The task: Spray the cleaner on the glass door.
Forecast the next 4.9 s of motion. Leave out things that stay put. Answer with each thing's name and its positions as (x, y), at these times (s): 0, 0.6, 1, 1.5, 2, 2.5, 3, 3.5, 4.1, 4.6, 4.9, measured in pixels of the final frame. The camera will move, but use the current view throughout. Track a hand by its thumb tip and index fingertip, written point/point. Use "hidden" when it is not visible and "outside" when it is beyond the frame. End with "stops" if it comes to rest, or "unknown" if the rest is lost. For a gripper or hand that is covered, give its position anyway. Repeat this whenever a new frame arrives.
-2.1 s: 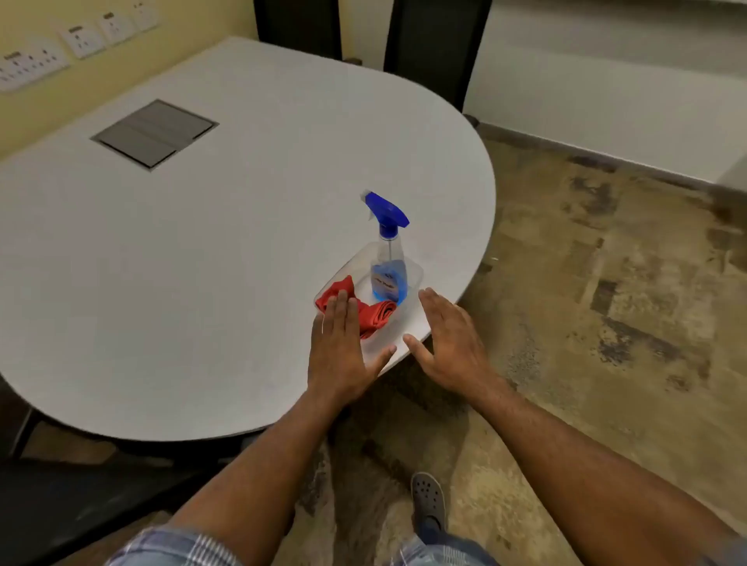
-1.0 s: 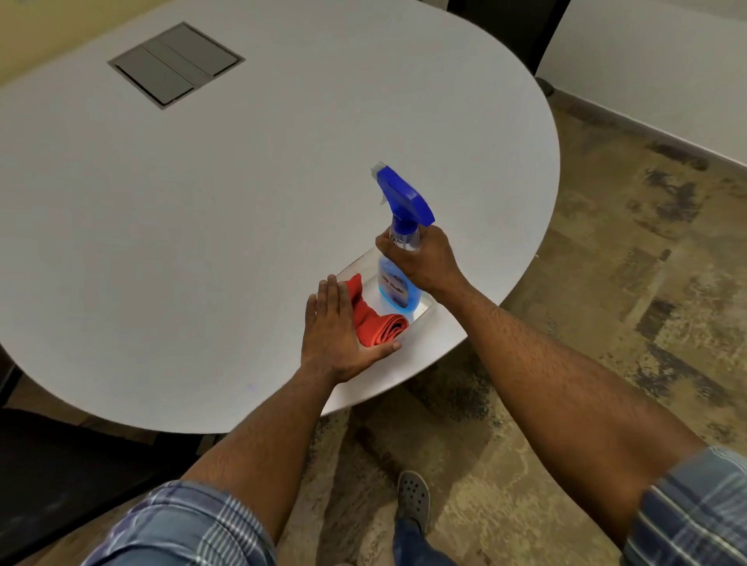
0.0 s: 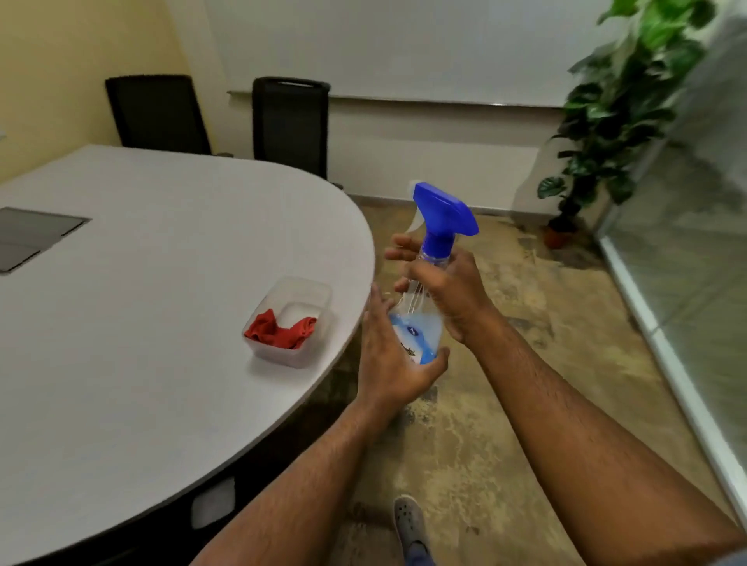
spray bottle with blue nozzle: (428, 284) outside hidden hidden hidden hidden hidden hidden hidden hidden hidden
left hand: (459, 352)/(386, 287) outside outside unknown
right hand: (411, 272)/(405, 244) outside unknown

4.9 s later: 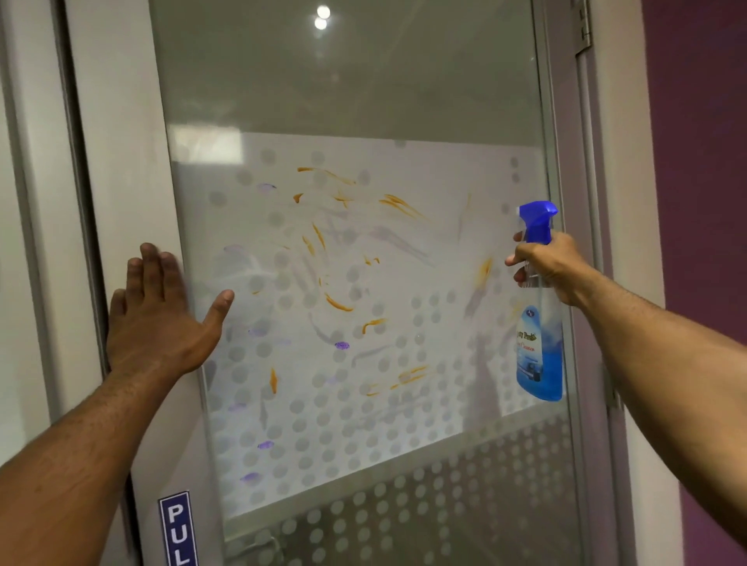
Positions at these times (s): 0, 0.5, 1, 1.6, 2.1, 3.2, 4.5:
spray bottle with blue nozzle: (538, 303) (532, 370) (467, 429) (372, 508) outside outside hidden
left hand: (227, 292)/(160, 253) (228, 296)/(161, 256) (228, 299)/(161, 256) (228, 301)/(161, 255) (230, 304)/(162, 255) (290, 503)/(238, 457) unknown
right hand: (514, 256)/(518, 244) (508, 322)/(513, 309) (442, 379)/(439, 362) (339, 451)/(337, 420) (318, 522)/(320, 485) (358, 558)/(352, 515) unknown

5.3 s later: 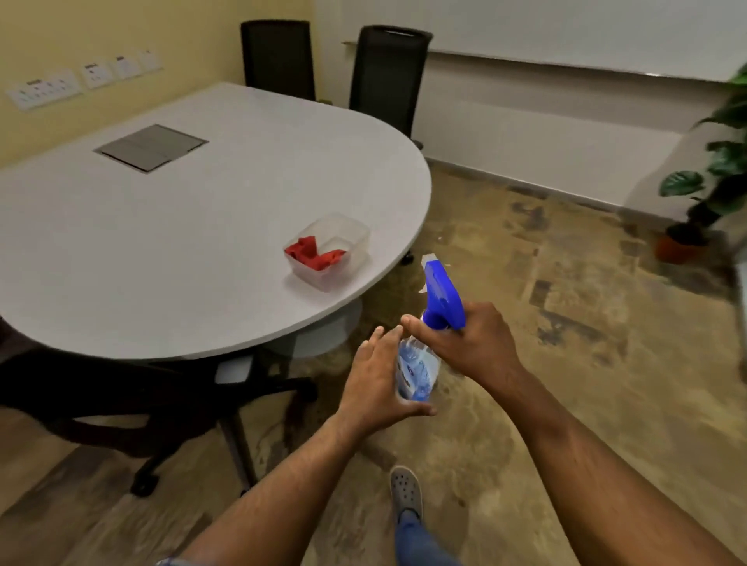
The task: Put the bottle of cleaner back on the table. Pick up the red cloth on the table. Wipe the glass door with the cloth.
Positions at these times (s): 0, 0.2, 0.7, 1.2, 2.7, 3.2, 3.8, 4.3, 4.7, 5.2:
spray bottle with blue nozzle: (430, 338) (408, 254) (378, 167) (371, 177) (370, 169) (370, 169) (370, 169) (370, 169) hidden hidden
red cloth: (313, 256) (313, 256) (313, 256) (313, 256) (316, 249) (318, 204) (410, 215) (605, 363) outside hidden
left hand: (435, 398)/(393, 318) (391, 322)/(350, 275) (331, 257)/(292, 242) (324, 257)/(287, 247) (299, 234)/(302, 235) (291, 185)/(293, 186) (388, 189)/(397, 183) (615, 315)/(632, 313) outside unknown
right hand: (404, 308)/(434, 323) (388, 240)/(413, 256) (364, 167)/(385, 177) (361, 173)/(379, 175) (328, 230)/(336, 232) (330, 178)/(336, 182) (439, 204)/(447, 208) (621, 392)/(629, 399) outside unknown

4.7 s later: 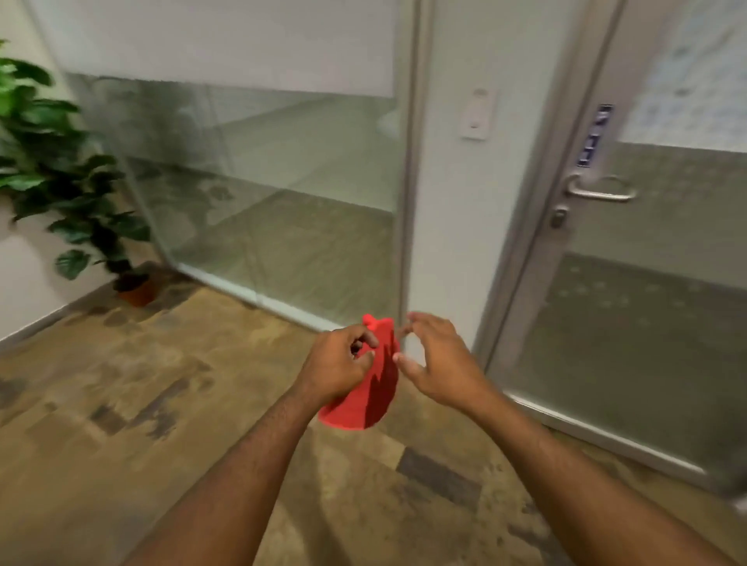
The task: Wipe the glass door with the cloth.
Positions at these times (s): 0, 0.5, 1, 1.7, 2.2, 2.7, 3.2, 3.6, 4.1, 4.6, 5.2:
red cloth: (368, 383) (587, 366) (731, 243) outside outside outside outside outside outside outside outside
left hand: (371, 356)/(375, 349) (589, 326)/(599, 304) (691, 213)/(692, 209) outside outside outside outside outside outside outside outside
right hand: (394, 357)/(397, 332) (598, 322)/(599, 309) outside outside outside outside outside outside outside outside outside

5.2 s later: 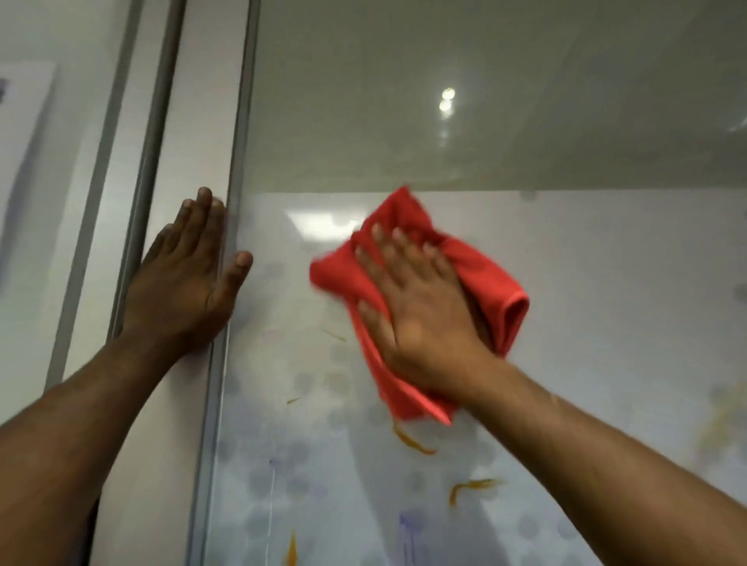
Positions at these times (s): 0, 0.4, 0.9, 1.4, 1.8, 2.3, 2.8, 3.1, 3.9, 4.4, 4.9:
red cloth: (420, 303) (411, 247) (392, 233) (361, 258) (376, 343) (304, 431) (386, 367) (603, 360) (702, 382) outside outside
left hand: (242, 255)/(214, 202) (227, 261)/(208, 207) (205, 274)/(201, 225) (199, 274)/(195, 226) (195, 281)/(196, 231) (217, 291)/(201, 238) (268, 302)/(233, 250) (349, 318)/(309, 260) (515, 315)/(457, 251) (518, 314)/(462, 249) (514, 317)/(469, 254)
right hand: (367, 303)/(367, 248) (355, 231)/(370, 181) (326, 228)/(336, 176) (302, 258)/(304, 203) (307, 383)/(316, 285) (258, 452)/(255, 376) (340, 372)/(348, 306) (557, 352)/(549, 294) (640, 395)/(642, 334) outside outside

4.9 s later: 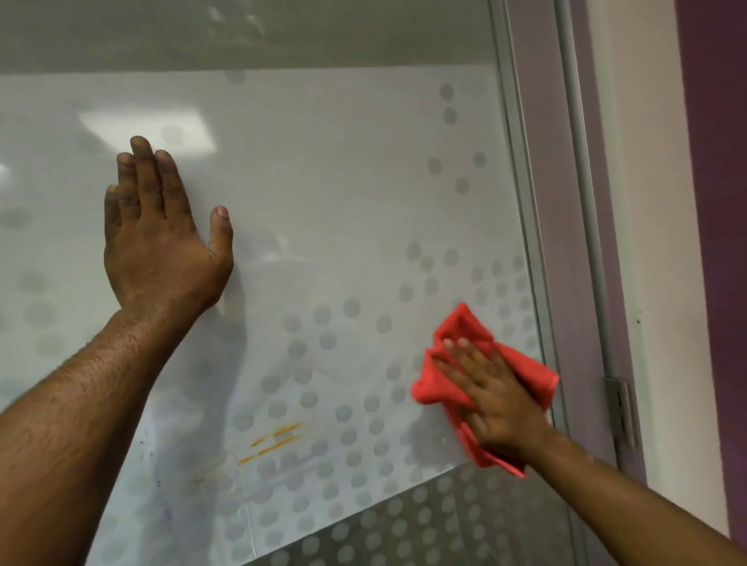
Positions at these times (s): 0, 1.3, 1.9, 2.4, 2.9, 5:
red cloth: (487, 389) (492, 368) (369, 334) (315, 363) (222, 437) (191, 357)
left hand: (217, 211)/(153, 148) (214, 206)/(152, 150) (212, 207)/(153, 151) (80, 239)/(29, 175) outside outside
right hand: (464, 386)/(449, 337) (449, 344)/(502, 314) (325, 330)/(345, 277) (272, 361)/(263, 310) (181, 463)/(134, 430) (138, 389)/(116, 336)

